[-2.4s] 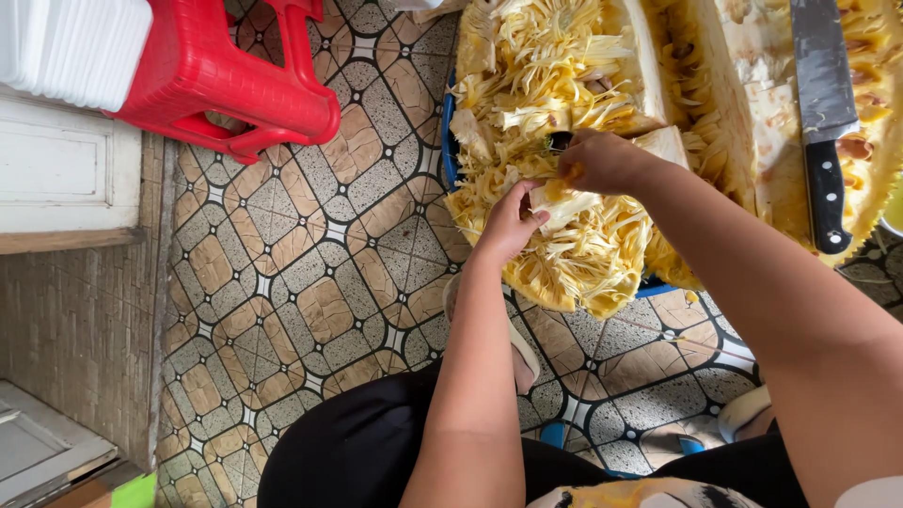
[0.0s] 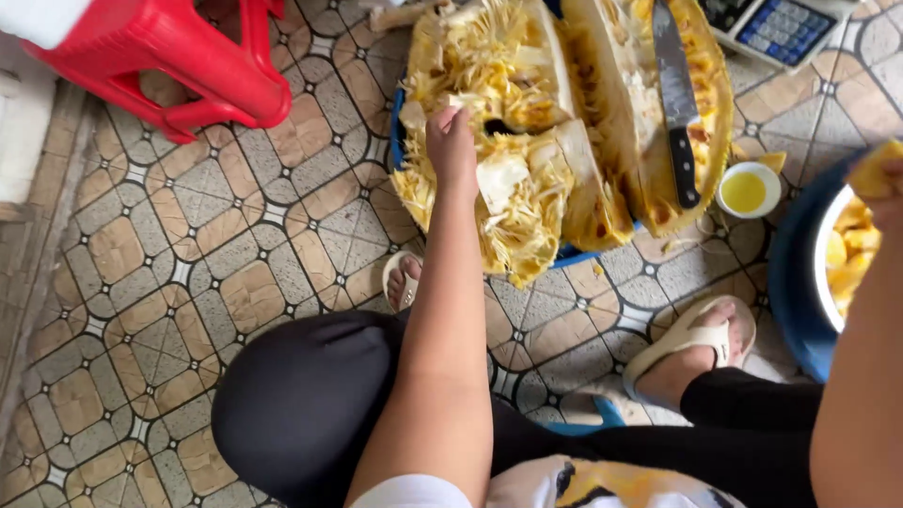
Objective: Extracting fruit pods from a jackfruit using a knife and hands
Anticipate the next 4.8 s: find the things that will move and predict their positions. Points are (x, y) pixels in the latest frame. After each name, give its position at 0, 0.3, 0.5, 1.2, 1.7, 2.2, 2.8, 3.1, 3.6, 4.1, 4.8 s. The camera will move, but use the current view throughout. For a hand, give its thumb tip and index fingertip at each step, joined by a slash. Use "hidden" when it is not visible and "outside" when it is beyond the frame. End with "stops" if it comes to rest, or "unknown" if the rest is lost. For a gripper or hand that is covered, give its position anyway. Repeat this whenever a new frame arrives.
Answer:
large knife with black handle: (676, 106) (676, 106) (676, 106) (676, 106) (676, 106) (676, 106) (681, 122) (592, 181) stops
fibrous jackfruit section with green spiky rind: (497, 209) (497, 209) (482, 182) (498, 178) (497, 178) (489, 175) (464, 183) (461, 185) (444, 187) (446, 196) (471, 205)
small jackfruit wedge with white core: (590, 183) (590, 183) (590, 183) (600, 163) (597, 175) (594, 177) (599, 182) (594, 177) (589, 178) (590, 182) (612, 192)
left hand: (462, 109)/(455, 108) (570, 168)/(555, 150) (574, 191)/(565, 143) (531, 215)/(541, 206) (550, 207)/(547, 210) (581, 175)/(565, 111) (577, 182)/(555, 123) (576, 177)/(557, 124) (552, 144)/(548, 131) (546, 152)/(543, 141) (573, 153)/(567, 149)
right hand: (879, 150)/(851, 153) (837, 123)/(846, 121) (632, 167)/(633, 158) (589, 195)/(588, 192) (556, 232)/(567, 236) (662, 150)/(654, 135) (661, 178)/(678, 189) (600, 232)/(618, 225) (611, 241)/(619, 220) (626, 230)/(632, 222) (620, 214)/(635, 198)

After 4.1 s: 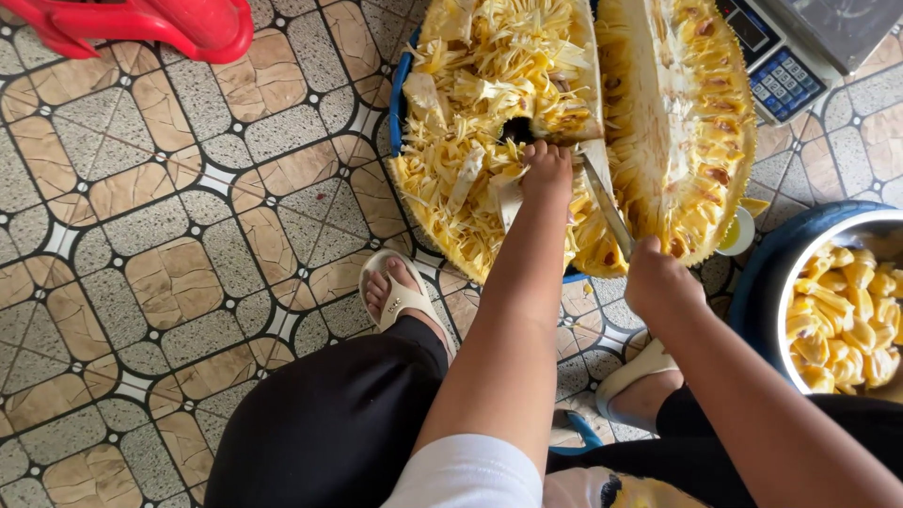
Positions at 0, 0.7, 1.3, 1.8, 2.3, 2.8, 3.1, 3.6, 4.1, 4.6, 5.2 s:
large knife with black handle: (611, 214) (620, 211) (614, 196) (632, 201) (698, 218) (768, 151) (763, 174) stops
fibrous jackfruit section with green spiky rind: (466, 209) (486, 219) (475, 211) (479, 198) (492, 197) (503, 209) (524, 235) stops
small jackfruit wedge with white core: (595, 209) (609, 221) (598, 208) (587, 223) stops
yellow jackfruit pod: hidden hidden hidden hidden hidden hidden (568, 185) (561, 183) (545, 202) (532, 214) (594, 224)
left hand: (561, 172)/(559, 159) (583, 176)/(577, 171) (580, 175)/(572, 169) (565, 219)/(564, 163) (577, 226)/(551, 147) (607, 181)/(591, 175) (574, 200)/(584, 176) (568, 184)/(559, 165) (587, 210)/(565, 199) (534, 240)/(531, 219) (637, 188)/(584, 203)
right hand: (645, 272)/(649, 264) (644, 256)/(657, 241) (630, 257)/(631, 252) (645, 265)/(641, 258) (733, 294)/(697, 251) (703, 194)/(719, 161) (575, 189)/(568, 168) (579, 206)/(566, 176) (558, 184)/(560, 180) (577, 184)/(570, 190) (576, 169)/(585, 146)

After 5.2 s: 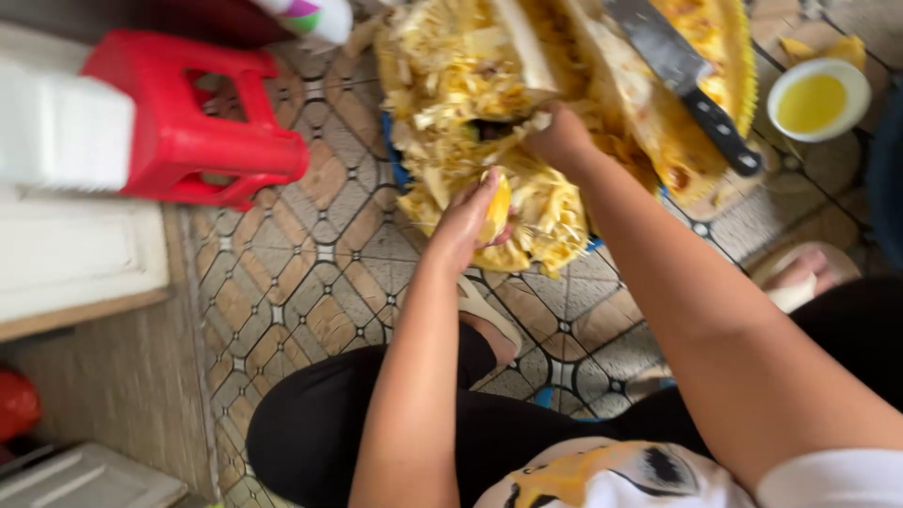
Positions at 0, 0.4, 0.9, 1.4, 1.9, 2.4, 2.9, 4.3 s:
fibrous jackfruit section with green spiky rind: (515, 219) (515, 219) (515, 219) (515, 219) (515, 219) (515, 219) (515, 219) (486, 216)
yellow jackfruit pod: (495, 207) (477, 216) (464, 206) (494, 217) (490, 215) (495, 217) (502, 189) hidden
left hand: (498, 169)/(500, 185) (466, 170)/(501, 189) (494, 231)/(458, 189) (500, 228)/(499, 198) (477, 224)/(482, 189) (520, 228)/(482, 194) (444, 193)/(461, 166) (543, 220)/(531, 207)
right hand: (526, 139)/(536, 110) (485, 184)/(469, 186) (468, 227)/(463, 187) (501, 169)/(506, 169) (512, 157)/(502, 167) (576, 154)/(585, 86) (514, 166)/(499, 164) (563, 183)/(562, 182)

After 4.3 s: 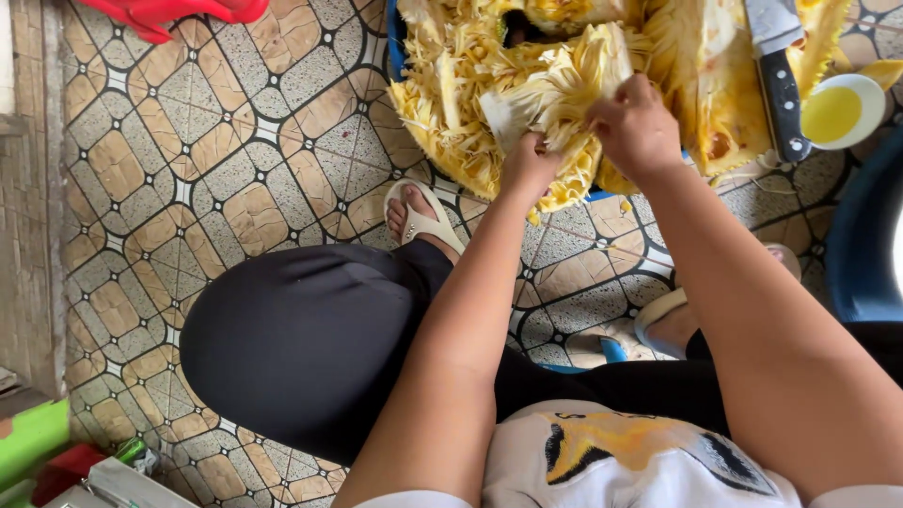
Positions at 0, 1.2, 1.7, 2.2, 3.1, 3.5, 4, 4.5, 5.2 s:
fibrous jackfruit section with green spiky rind: (494, 134) (480, 124) (474, 125) (478, 132) (483, 140) (487, 154) (487, 154) (470, 111) (498, 118)
small jackfruit wedge with white core: (618, 92) (624, 91) (617, 96) (623, 104) (629, 113) stops
yellow jackfruit pod: hidden hidden (573, 160) (607, 144) (712, 96) (705, 118) hidden hidden hidden
left hand: (560, 155)/(545, 139) (564, 150)/(556, 158) (554, 132)/(555, 143) (559, 130)/(561, 137) (546, 109)/(533, 125) (653, 100)/(650, 107) (490, 35)/outside (529, 113)/(531, 75) (561, 154)/(524, 118)
right hand: (591, 121)/(590, 119) (556, 179)/(567, 146) (565, 167)/(567, 149) (573, 162)/(574, 156) (725, 74)/(702, 54) (695, 92)/(687, 95) outside (564, 150)/(543, 110) (616, 68)/(621, 76)

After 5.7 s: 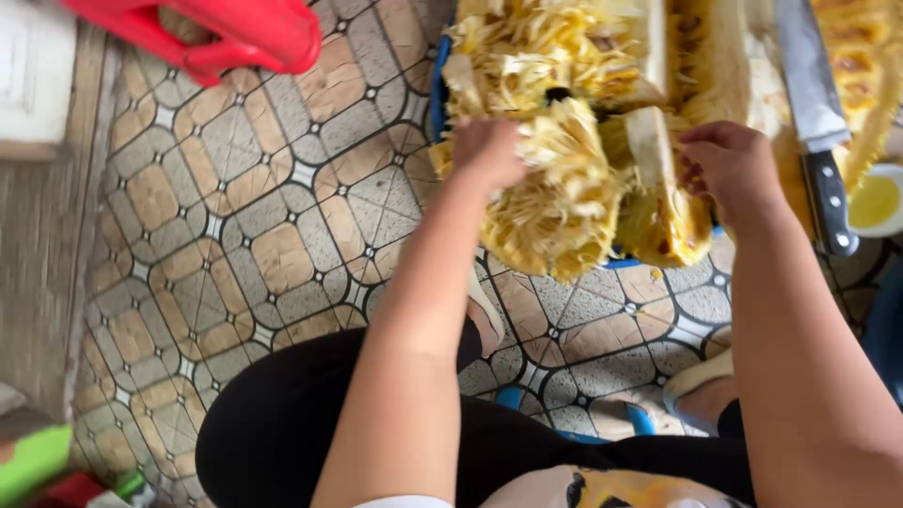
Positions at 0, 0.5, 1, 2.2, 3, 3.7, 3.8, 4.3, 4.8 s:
fibrous jackfruit section with green spiky rind: (550, 190) (495, 170) (534, 158) (469, 157) (466, 156) (471, 162) stops
small yellow jackfruit scrap: hidden hidden hidden hidden (548, 129) (710, 147) (731, 160) (736, 197) (723, 219)
left hand: (514, 168)/(507, 158) (438, 132)/(433, 122) (524, 112)/(526, 96) (432, 142)/(451, 100) (431, 131)/(456, 91) (715, 156)/(699, 152) (737, 160)/(718, 161) (739, 188)/(731, 184) (726, 238)/(723, 220)
right hand: (686, 151)/(683, 142) (582, 190)/(585, 182) (555, 214)/(572, 171) (553, 142)/(550, 141) (545, 139)/(554, 144) (689, 154)/(696, 156) (712, 163)/(720, 169) (723, 204)/(735, 197) (706, 219)/(719, 220)

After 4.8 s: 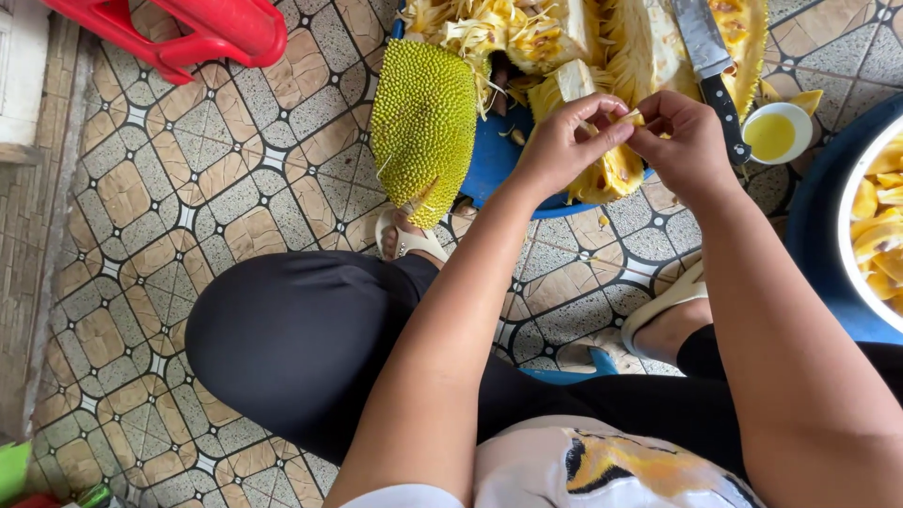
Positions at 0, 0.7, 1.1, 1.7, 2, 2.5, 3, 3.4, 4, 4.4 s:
small pale jackfruit pod: hidden hidden hidden hidden hidden (520, 101) (594, 34) (676, 46) (597, 69) (598, 70)
left hand: (630, 128)/(629, 118) (556, 102)/(535, 114) (546, 150)/(536, 143) (534, 145)/(536, 146) (536, 148)/(538, 150) (517, 133)/(532, 137) (566, 26)/(594, 19) (656, 62)/(650, 62) (591, 74)/(586, 87) (583, 64)/(599, 83)
right hand: (620, 128)/(630, 127) (891, 94)/(889, 98) (850, 20)/(786, 29) (542, 108)/(541, 103) (544, 104)/(545, 104) (525, 97)/(527, 104) (599, 41)/(600, 31) (657, 91)/(664, 56) (596, 94)/(614, 36) (604, 81)/(621, 56)

